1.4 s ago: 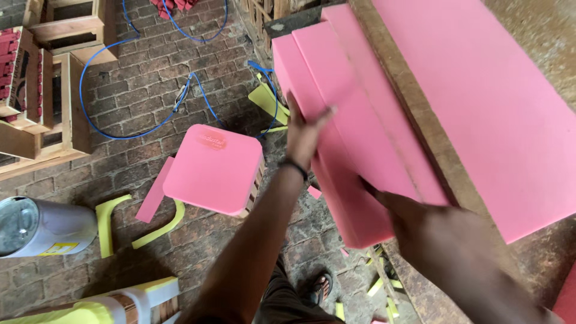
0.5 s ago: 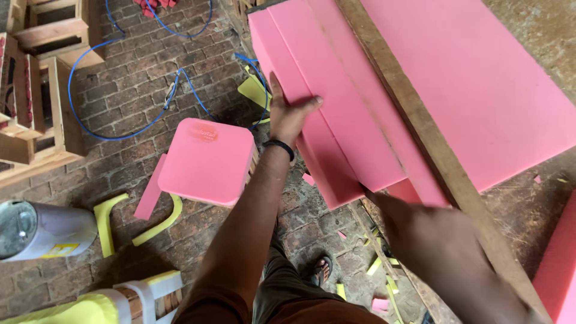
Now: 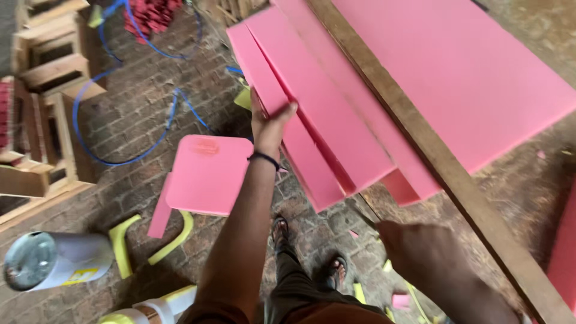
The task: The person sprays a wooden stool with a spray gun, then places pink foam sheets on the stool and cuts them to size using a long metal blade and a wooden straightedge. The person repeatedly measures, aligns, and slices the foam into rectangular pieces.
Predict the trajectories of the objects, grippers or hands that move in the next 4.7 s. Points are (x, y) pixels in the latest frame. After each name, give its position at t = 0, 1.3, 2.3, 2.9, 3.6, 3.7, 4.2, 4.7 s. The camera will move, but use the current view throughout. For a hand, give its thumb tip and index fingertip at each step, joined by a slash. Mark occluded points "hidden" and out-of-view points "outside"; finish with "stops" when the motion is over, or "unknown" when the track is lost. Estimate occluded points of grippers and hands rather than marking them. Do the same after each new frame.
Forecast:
long metal blade: (362, 215) (465, 129) outside outside (521, 294) (531, 295) (545, 254) (508, 222)
wooden straightedge: (423, 140) (423, 140) (503, 211) (530, 233) (518, 262) stops
pink foam strip: (284, 121) (265, 102) (445, 206) (427, 259) (423, 266) (427, 260) (465, 261) (505, 276)
left hand: (291, 104)/(258, 79) (252, 93)/(256, 69) (467, 224)/(467, 157) (463, 278)/(461, 225) (459, 283)/(452, 231) (463, 279)/(453, 225) (469, 278)/(471, 247) (394, 208)/(404, 189)
right hand: (388, 233)/(390, 235) (453, 214)/(462, 226) outside outside (454, 310)/(440, 293) (458, 310)/(446, 288) (483, 294)/(489, 279) (438, 257)/(423, 248)

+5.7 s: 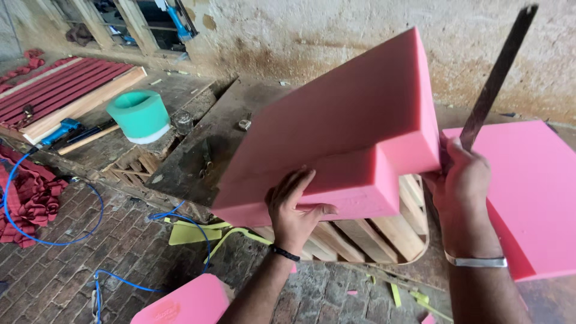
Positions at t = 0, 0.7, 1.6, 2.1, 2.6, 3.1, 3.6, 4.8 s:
long metal blade: (498, 76) (340, 97) (331, 128) (323, 128) (323, 168) (317, 217) (349, 244) (320, 116)
large pink foam sheet: (333, 140) (295, 136) (283, 132) (285, 133) (289, 140) (291, 141) (294, 143) (313, 87)
slatted wooden stool frame: (360, 229) (358, 166) (361, 159) (360, 164) (360, 166) (361, 171) (356, 176) (328, 180)
left hand: (335, 211)/(309, 176) (283, 204)/(262, 176) (302, 138)/(289, 102) (301, 134)/(290, 100) (301, 129)/(288, 96) (301, 129)/(289, 96) (311, 128)/(291, 96) (262, 119)/(258, 79)
right hand: (450, 142)/(426, 140) (384, 137)/(355, 142) (333, 172)/(335, 151) (326, 171)/(328, 152) (325, 208)/(329, 184) (316, 264)/(324, 231) outside/(400, 295) (366, 202)/(355, 198)

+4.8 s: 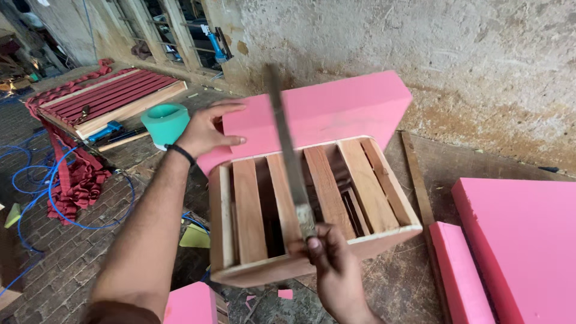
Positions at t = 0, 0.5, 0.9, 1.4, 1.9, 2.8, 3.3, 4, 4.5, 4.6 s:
long metal blade: (288, 148) (337, 161) (326, 154) (342, 149) (389, 146) (426, 197) (361, 225) (331, 279) (289, 261) (286, 265)
large pink foam sheet: (311, 117) (300, 121) (307, 118) (314, 118) (319, 115) (313, 122) (283, 188) (288, 200) stops
slatted wooden stool frame: (311, 207) (279, 208) (296, 210) (303, 207) (308, 204) (310, 209) (296, 290) (284, 300) (322, 266) (322, 266)
left hand: (242, 144)/(244, 108) (229, 141)/(234, 110) (317, 148)/(314, 90) (319, 140)/(314, 91) (319, 141)/(316, 92) (323, 140)/(309, 100) (230, 226)/(217, 201) (233, 302)/(211, 274) (270, 295)/(244, 292) (272, 296)/(245, 291)
right hand: (318, 237)/(310, 231) (416, 186)/(404, 171) (396, 165)/(376, 151) (417, 149)/(398, 141) (472, 144)/(445, 137) (383, 241)/(380, 239) (343, 275)/(342, 273) (303, 304)/(304, 296) (290, 302)/(288, 290) (287, 305)/(285, 296)

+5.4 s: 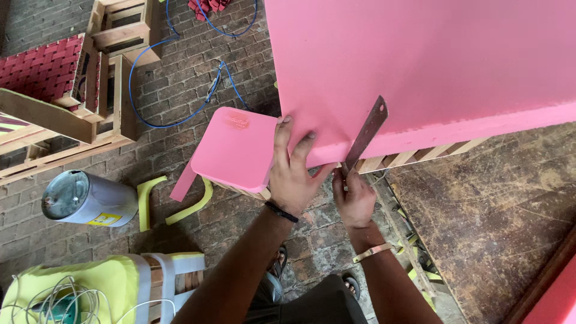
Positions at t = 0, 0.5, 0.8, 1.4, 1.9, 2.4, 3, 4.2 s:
long metal blade: (365, 133) (360, 140) (349, 171) (351, 227) (435, 267) (508, 291) (565, 278) (443, 231)
large pink foam sheet: (414, 67) (420, 60) (425, 58) (405, 75) (412, 81) (457, 94) (452, 97) (429, 85)
slatted wooden stool frame: (409, 157) (409, 157) (409, 157) hidden hidden hidden (336, 146) (314, 123)
left hand: (335, 161)/(311, 133) (333, 161)/(313, 131) (328, 170)/(308, 136) (291, 93)/(305, 75) (445, 215)/(465, 149) outside (377, 38)/outside (390, 211)/(446, 174)
right hand: (338, 174)/(343, 164) (342, 177)/(350, 163) (337, 201)/(344, 195) (343, 256)/(347, 251) (395, 279)/(397, 273) (400, 273)/(415, 267) (407, 232)/(419, 230) (383, 221)/(389, 224)

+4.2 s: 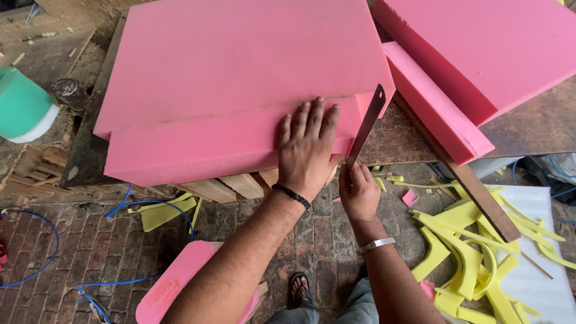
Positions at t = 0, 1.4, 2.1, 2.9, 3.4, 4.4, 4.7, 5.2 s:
long metal blade: (365, 126) (434, 179) (450, 123) (404, 7) (287, 41) hidden hidden (372, 19)
wooden straightedge: (432, 144) (432, 144) (405, 67) outside (212, 126) (144, 130) (150, 133) (187, 127)
large pink foam sheet: (243, 86) (243, 69) (228, 70) (204, 77) (199, 73) stops
slatted wooden stool frame: (234, 187) (241, 188) (251, 191) hidden hidden hidden hidden hidden
left hand: (340, 156)/(332, 102) (339, 155)/(338, 126) (240, 150)/(234, 126) (222, 172)/(222, 145) (96, 208)/(98, 207) (116, 176)/(125, 176) (115, 183)/(122, 183) (93, 205)/(98, 215)
right hand: (343, 166)/(347, 162) (394, 210)/(397, 209) (440, 159)/(448, 157) (430, 66)/(440, 73) (350, 52)/(340, 48) (353, 63)/(344, 61) (352, 66)/(343, 66) (345, 72)/(342, 81)

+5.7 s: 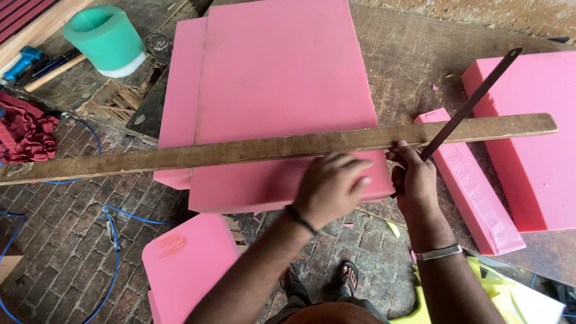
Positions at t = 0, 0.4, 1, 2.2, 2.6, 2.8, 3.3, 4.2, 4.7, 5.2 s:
long metal blade: (471, 103) (469, 98) (470, 86) (463, 91) (309, 83) (237, 112) (252, 97) (245, 101) (247, 100) (262, 97)
wooden straightedge: (288, 147) (299, 144) (306, 138) (298, 141) (272, 147) (258, 152) (231, 153) (227, 151) (232, 151) (245, 146)
left hand: (371, 176)/(371, 161) (379, 181)/(373, 165) (372, 182)/(368, 151) (372, 183)/(367, 154) (192, 165)/(188, 158) (140, 177)/(145, 173) (149, 167)/(162, 167) (146, 166)/(158, 165) (148, 167)/(160, 166) (140, 171)/(146, 170)
right hand: (404, 144)/(393, 146) (401, 142)/(389, 152) (404, 135)/(390, 142) (405, 144)/(392, 155) (333, 154)/(336, 143) (285, 161)/(288, 144) (284, 152)/(286, 143) (278, 157)/(279, 142) (280, 158)/(282, 142) (309, 147)/(309, 134)

